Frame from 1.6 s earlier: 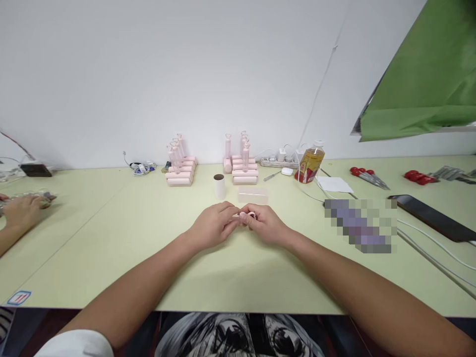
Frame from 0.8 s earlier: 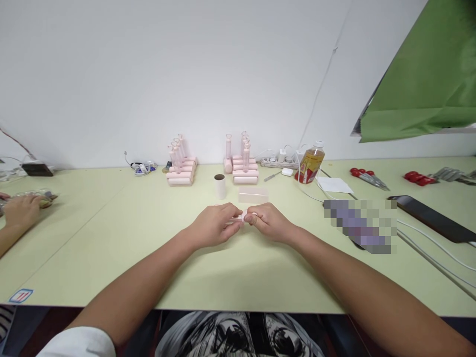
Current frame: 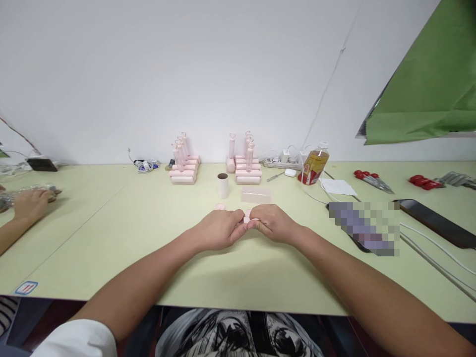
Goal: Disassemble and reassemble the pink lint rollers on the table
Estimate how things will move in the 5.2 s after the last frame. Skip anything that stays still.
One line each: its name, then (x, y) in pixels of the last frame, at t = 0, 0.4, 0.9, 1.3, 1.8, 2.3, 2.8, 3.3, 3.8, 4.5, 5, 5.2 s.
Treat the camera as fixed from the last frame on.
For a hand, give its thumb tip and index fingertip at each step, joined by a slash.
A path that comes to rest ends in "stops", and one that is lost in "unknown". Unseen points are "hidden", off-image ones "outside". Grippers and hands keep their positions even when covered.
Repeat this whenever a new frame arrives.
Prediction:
clear pink roller handle: (244, 218) (244, 219) (232, 207) (223, 198) (233, 199) (267, 195) (286, 209) (293, 211) stops
pink heart-shaped handle cap: hidden hidden (273, 193) (270, 198) (273, 207) stops
left hand: (250, 226)/(238, 229) (248, 224)/(236, 229) (232, 206)/(225, 216) (230, 203)/(226, 203) (227, 206)/(224, 200) (247, 223)/(245, 204) (213, 191)/(214, 197) (201, 198)/(204, 187) (205, 201)/(208, 196) (209, 199)/(212, 195) (220, 210)/(219, 210) (218, 204)/(216, 207)
right hand: (249, 223)/(257, 230) (252, 221)/(259, 227) (271, 192)/(278, 204) (268, 197)/(285, 205) (269, 209)/(280, 208) (272, 192)/(270, 187) (297, 218)/(277, 215) (301, 192)/(294, 187) (295, 195)/(288, 188) (297, 189)/(293, 185) (292, 187)/(288, 184) (291, 187)/(288, 184)

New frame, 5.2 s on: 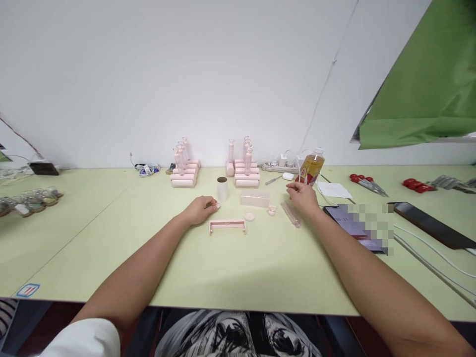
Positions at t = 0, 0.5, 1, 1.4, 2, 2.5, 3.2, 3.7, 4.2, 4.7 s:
white adhesive paper roll: (222, 189) (222, 189) (222, 189) (223, 190) (241, 191) (253, 199) (246, 207) (220, 184) (220, 189) (229, 197)
round pink end cap: (216, 206) (209, 183) (220, 178) (221, 180) (225, 178) (234, 191) (225, 207) hidden hidden hidden
round pink end cap: (249, 217) (249, 217) (249, 217) (249, 217) (249, 217) (249, 217) (250, 218) (251, 219) (252, 223) (258, 211)
left hand: (218, 207)/(215, 210) (209, 177)/(211, 178) (223, 178)/(220, 176) (224, 182)/(220, 178) (229, 182)/(222, 177) (235, 212)/(215, 182) (238, 216)/(236, 197) (208, 186)/(211, 192) (205, 186)/(210, 198) (216, 192)/(217, 202)
right hand: (288, 190)/(286, 188) (284, 190)/(281, 188) (282, 191)/(279, 189) (283, 191)/(280, 189) (258, 204)/(256, 187) (253, 210)/(251, 192) (251, 216)/(249, 195) (253, 225)/(245, 221) (256, 226)/(247, 224) (256, 213)/(261, 213)

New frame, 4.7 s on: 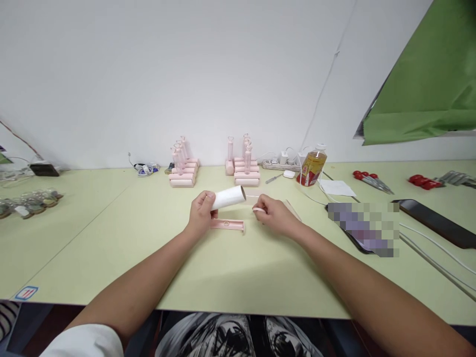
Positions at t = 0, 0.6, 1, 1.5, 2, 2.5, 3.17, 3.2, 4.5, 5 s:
pink lint roller frame: (227, 225) (227, 225) (227, 225) (227, 225) (227, 225) (226, 225) (240, 241) (238, 240) (244, 245) (242, 242)
white adhesive paper roll: (228, 197) (235, 203) (235, 205) (228, 197) (225, 194) (214, 190) (230, 218) (230, 218) (233, 231) (231, 228)
round pink end cap: (258, 210) (256, 201) (255, 204) (248, 195) (244, 191) (232, 187) (235, 234) (235, 235) (229, 250) (225, 248)
left hand: (215, 192)/(216, 202) (224, 200)/(222, 204) (228, 201)/(224, 205) (217, 194)/(218, 199) (217, 195)/(213, 194) (203, 185)/(202, 190) (227, 197)/(224, 203) (228, 198)/(225, 204) (236, 208)/(238, 216) (234, 205)/(241, 212)
right hand: (256, 212)/(262, 212) (251, 208)/(263, 210) (249, 211)/(259, 212) (254, 206)/(262, 193) (247, 220)/(244, 195) (241, 237)/(234, 220) (241, 212)/(245, 219) (241, 212)/(245, 219) (241, 209)/(239, 227) (243, 207)/(241, 224)

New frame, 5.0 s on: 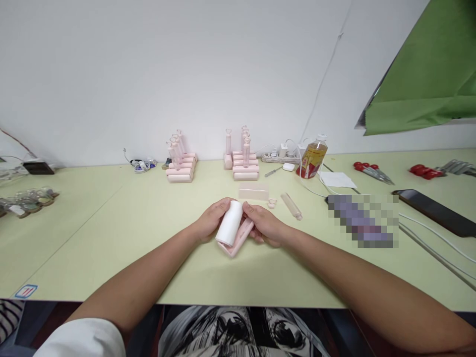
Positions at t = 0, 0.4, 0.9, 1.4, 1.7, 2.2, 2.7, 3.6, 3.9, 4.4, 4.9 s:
pink lint roller frame: (241, 237) (237, 235) (236, 231) (236, 232) (239, 226) (240, 221) (240, 223) (237, 220) (236, 215) (232, 208) (228, 204)
white adhesive paper roll: (230, 223) (227, 223) (230, 220) (232, 219) (233, 215) (231, 214) (232, 216) (230, 212) (231, 207) (227, 201) (221, 201)
left hand: (232, 200)/(240, 207) (237, 207)/(241, 202) (235, 212)/(243, 205) (237, 218)/(246, 208) (240, 220)/(249, 210) (241, 224)/(240, 210) (243, 228)/(238, 219) (243, 224)/(232, 213) (239, 215)/(231, 206) (230, 199)/(226, 206) (223, 189)/(227, 202)
right hand: (241, 202)/(239, 219) (240, 203)/(238, 216) (244, 199)/(235, 219) (241, 210)/(233, 223) (240, 212)/(235, 220) (236, 223)/(242, 223) (237, 227)/(243, 225) (239, 220)/(242, 219) (239, 217)/(238, 207) (248, 206)/(244, 194) (286, 186)/(283, 181)

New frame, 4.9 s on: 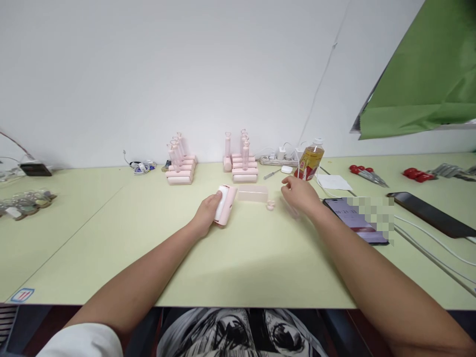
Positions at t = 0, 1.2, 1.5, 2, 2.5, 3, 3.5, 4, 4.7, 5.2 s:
clear pink roller handle: (290, 207) (251, 197) (248, 200) (248, 202) (250, 210) (252, 215) (252, 215) (250, 214) (243, 196) (245, 202)
pink heart-shaped handle cap: (271, 205) hidden hidden hidden hidden hidden hidden hidden (268, 190) (266, 202)
left hand: (223, 191)/(226, 203) (226, 196)/(226, 200) (225, 195)/(224, 199) (222, 196)/(223, 197) (229, 201)/(227, 199) (232, 204)/(231, 200) (234, 204)/(231, 202) (229, 201)/(226, 201) (221, 193)/(217, 196) (225, 196)/(221, 199)
right hand: (284, 189)/(281, 183) (258, 191)/(263, 195) (254, 195)/(262, 197) (253, 207)/(255, 199) (251, 217)/(243, 207) (250, 225)/(247, 196) (252, 231)/(254, 194) (253, 223)/(252, 185) (265, 186)/(272, 193) (257, 199)/(261, 198)

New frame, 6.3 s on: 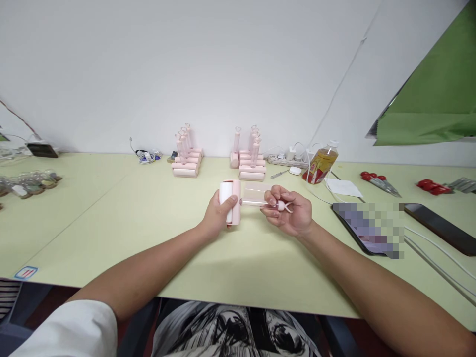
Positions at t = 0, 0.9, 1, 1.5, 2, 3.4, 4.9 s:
pink lint roller frame: (237, 202) (223, 208) (219, 203) (243, 191) (254, 202) (252, 202) (223, 191)
white adhesive paper roll: (226, 201) (208, 204) (205, 200) (247, 180) (260, 194) (257, 193) (223, 196)
clear pink roller handle: (259, 203) (245, 208) (241, 201) (240, 200) (245, 207) (242, 210) (225, 169)
pink heart-shaped handle cap: (284, 206) (271, 211) (262, 204) hidden hidden hidden (227, 151)
translucent roller cover: (255, 194) (255, 194) (255, 194) (267, 186) (279, 177) (259, 191) (224, 199)
left hand: (239, 195)/(233, 196) (247, 214)/(253, 197) (243, 206)/(247, 199) (244, 207)/(234, 209) (247, 216)/(241, 218) (246, 216)/(241, 219) (230, 169)/(222, 170)
right hand: (280, 196)/(280, 199) (268, 189)/(258, 198) (271, 186)/(259, 196) (265, 200)/(263, 188) (288, 180)/(284, 176) (267, 197)/(260, 188) (257, 194)/(252, 198)

